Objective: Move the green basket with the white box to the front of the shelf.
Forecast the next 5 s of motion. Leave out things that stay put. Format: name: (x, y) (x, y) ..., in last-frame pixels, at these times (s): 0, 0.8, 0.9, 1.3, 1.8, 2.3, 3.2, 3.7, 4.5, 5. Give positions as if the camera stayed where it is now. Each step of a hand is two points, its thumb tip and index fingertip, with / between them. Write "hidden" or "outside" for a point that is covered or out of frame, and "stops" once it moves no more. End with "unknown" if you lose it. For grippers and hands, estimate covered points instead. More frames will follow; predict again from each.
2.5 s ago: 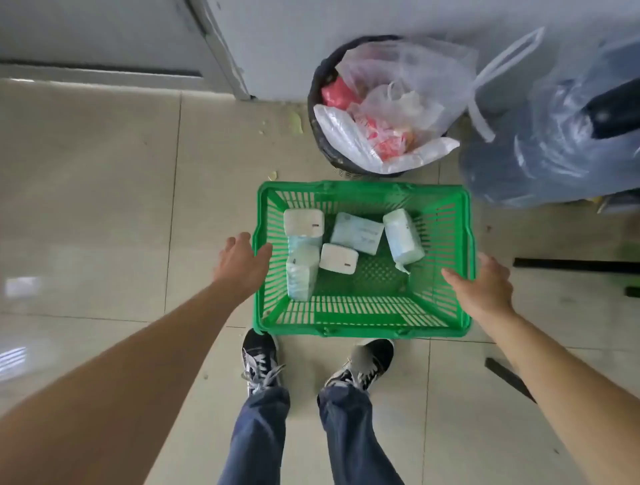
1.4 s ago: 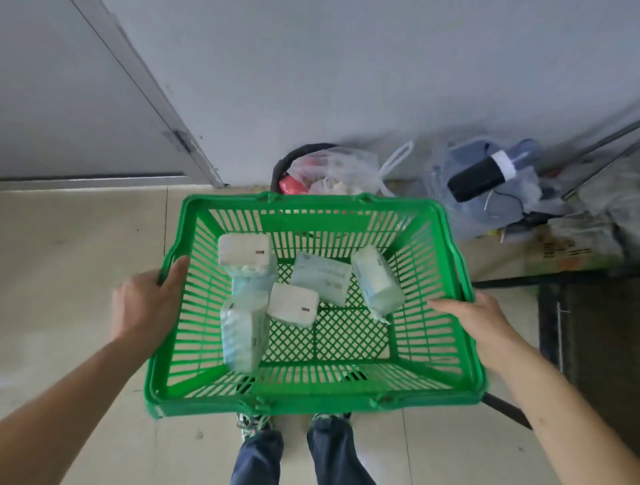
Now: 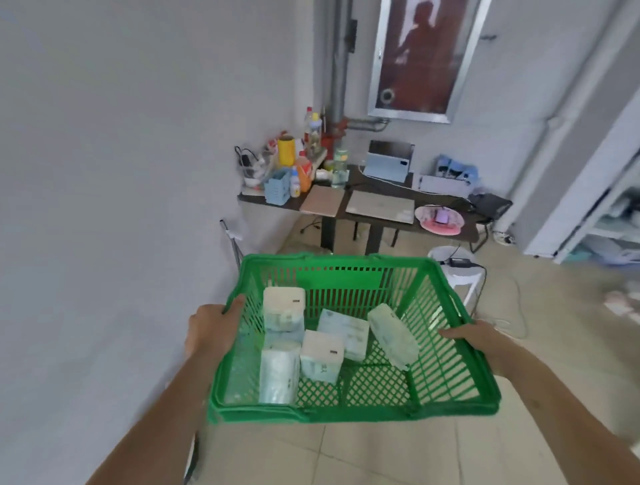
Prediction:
green plastic basket: (352, 340) (557, 471) (561, 472) (564, 406) (610, 375) (629, 347) outside outside outside outside
left hand: (241, 296)/(231, 332) (469, 363)/(451, 387) (475, 362)/(458, 387) (498, 309)/(480, 327) (549, 284)/(531, 298) (581, 265)/(563, 277) (637, 239)/(624, 245) (636, 229)/(629, 236) outside outside
right hand: (437, 342)/(447, 343) outside outside outside outside outside outside outside outside outside

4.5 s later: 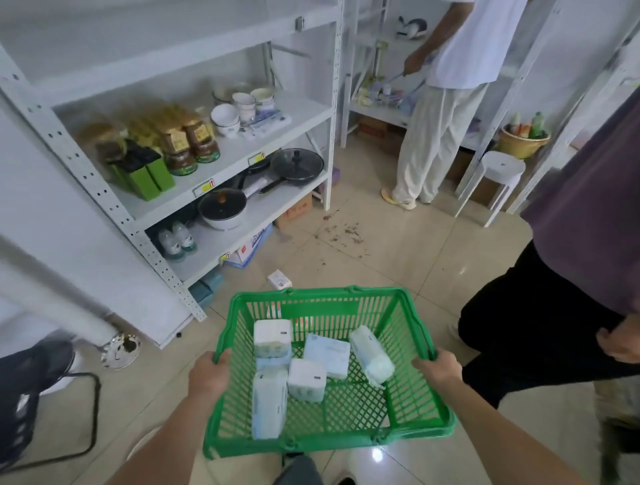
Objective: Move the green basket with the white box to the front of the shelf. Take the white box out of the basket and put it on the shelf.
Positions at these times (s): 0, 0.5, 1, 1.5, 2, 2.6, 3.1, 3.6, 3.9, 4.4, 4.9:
green plastic basket: (327, 372) (339, 294) (352, 235) (339, 199) (341, 180) (324, 197) (320, 233) (315, 244) stops
white tissue pack with barcode: (269, 402) (269, 402) (269, 402) (269, 402) (269, 402) (269, 402) (269, 402) (269, 402) (269, 402) (269, 402) (305, 268)
white tissue pack with barcode: (307, 380) (307, 380) (307, 380) (307, 380) (307, 380) (307, 380) (307, 380) (307, 380) (307, 380) (307, 380) (318, 260)
left hand: (227, 349)/(228, 367) (258, 266)/(252, 276) (283, 218)/(284, 231) (278, 200)/(283, 210) (291, 188)/(297, 196) (295, 215)/(295, 218) (298, 254)/(295, 258) (294, 270)/(292, 269) (293, 263)/(283, 260) (313, 268)/(303, 274) (313, 267)/(306, 274)
right hand: (413, 362)/(423, 362) (410, 291)/(422, 295) (411, 231)/(416, 234) (385, 183)/(389, 183) (374, 163)/(375, 163) (351, 179)/(353, 180) (342, 213)/(344, 212) (340, 226)/(342, 224) (337, 224)/(340, 217) (314, 246)/(320, 251) (314, 259)/(316, 258)

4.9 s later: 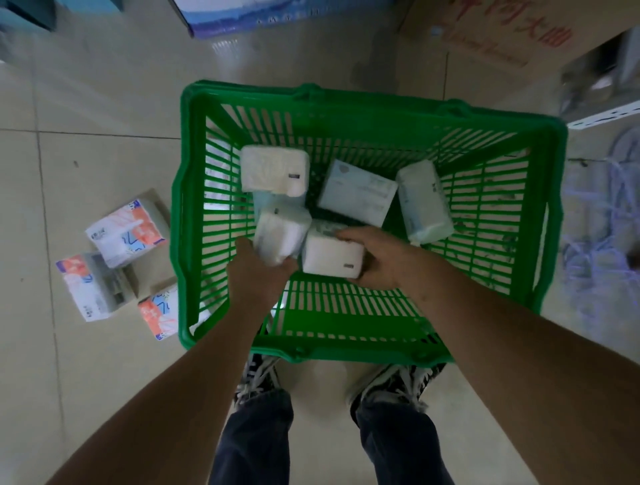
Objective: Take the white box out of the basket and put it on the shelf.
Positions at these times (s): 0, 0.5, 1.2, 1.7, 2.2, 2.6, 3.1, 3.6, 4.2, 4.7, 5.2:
white tissue pack with barcode: (281, 234) (311, 233) hidden hidden hidden hidden hidden hidden hidden hidden hidden
white tissue pack with barcode: (333, 253) (412, 216) hidden hidden hidden hidden hidden hidden hidden hidden hidden
left hand: (297, 260)/(262, 251) (322, 245)/(327, 223) unknown
right hand: (330, 238)/(334, 244) (404, 226)/(391, 216) unknown

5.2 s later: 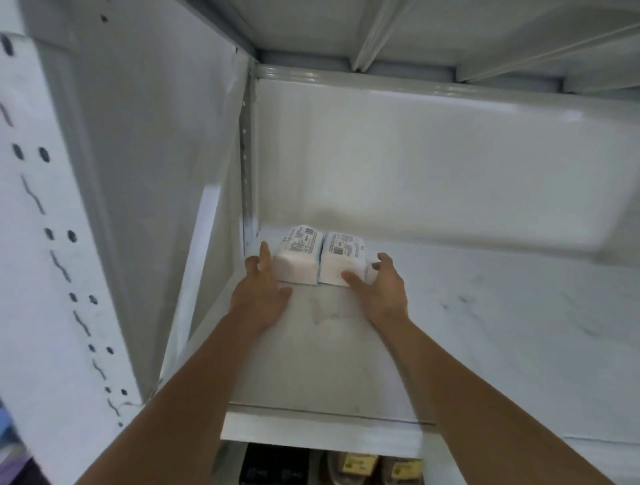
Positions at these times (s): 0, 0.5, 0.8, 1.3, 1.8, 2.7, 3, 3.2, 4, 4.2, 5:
left hand: (289, 287)/(262, 244) (299, 346)/(293, 338) outside outside outside outside outside outside outside outside outside
right hand: (346, 273)/(377, 258) (400, 411)/(387, 387) outside outside outside outside outside outside outside outside outside

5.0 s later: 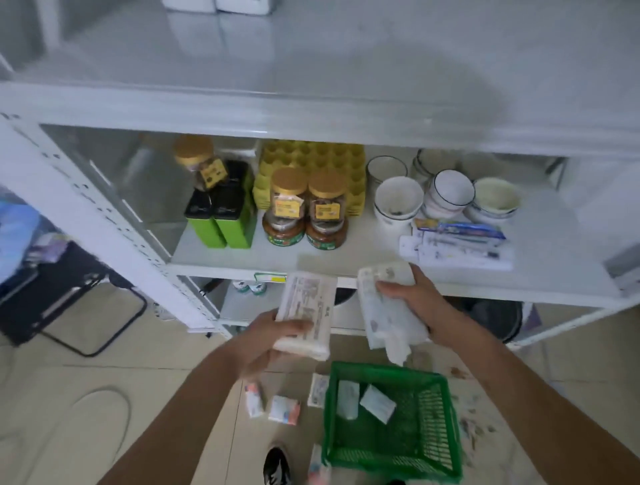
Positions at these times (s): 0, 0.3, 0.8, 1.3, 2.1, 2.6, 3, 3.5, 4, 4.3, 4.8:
cream-white tissue pack: (306, 314) (271, 257) (165, 95) outside outside outside (164, 1) stops
tissue pack with torn end: (392, 307) (370, 254) (320, 125) (245, 53) (229, 11) outside (232, 4) stops
left hand: (313, 336)/(312, 323) (283, 269)/(283, 259) (172, 119)/(209, 116) outside (154, 24)/outside (164, 17)/outside outside (183, 154)/(178, 132) (336, 319)/(329, 292) (374, 376)/(362, 356) (368, 408)/(360, 395)
right hand: (374, 288)/(382, 272) (348, 234)/(361, 214) (279, 70)/(303, 60) outside (215, 33)/outside (216, 3)/(259, 0) (249, 36)/(280, 2) (284, 204)/(287, 172) (390, 341)/(414, 312) (421, 407)/(440, 387) (402, 426)/(407, 413)

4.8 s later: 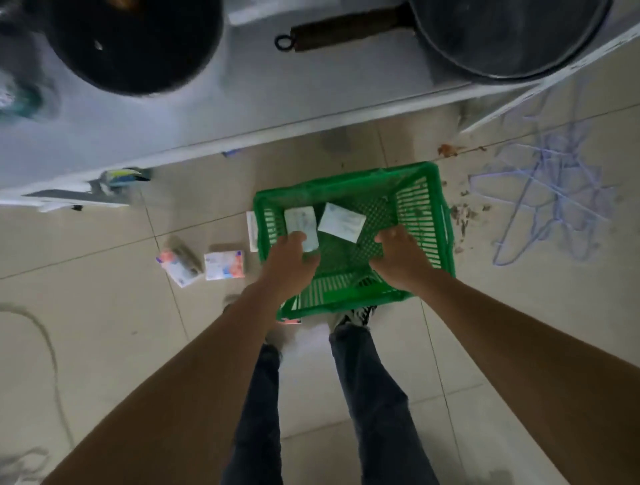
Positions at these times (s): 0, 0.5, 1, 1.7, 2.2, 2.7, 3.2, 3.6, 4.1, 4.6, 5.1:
pale blue-white tissue pack: (301, 227) (301, 227) (306, 227) (312, 231) (311, 243) (278, 215) (86, 190) hidden hidden hidden hidden
pale blue-white tissue pack: (342, 222) (335, 221) (338, 224) (346, 240) (351, 236) (341, 214) (251, 177) hidden hidden hidden hidden
left hand: (315, 254)/(302, 236) (311, 242)/(296, 233) (318, 244)/(294, 236) (323, 244)/(300, 242) (315, 259)/(311, 247) (279, 244)/(283, 224) (62, 283)/(119, 219) unknown
right hand: (373, 261)/(379, 239) (345, 235)/(351, 217) (333, 228)/(347, 204) (338, 236)/(349, 227) (345, 231)/(347, 227) (334, 207)/(339, 202) (217, 119)/(263, 132) unknown

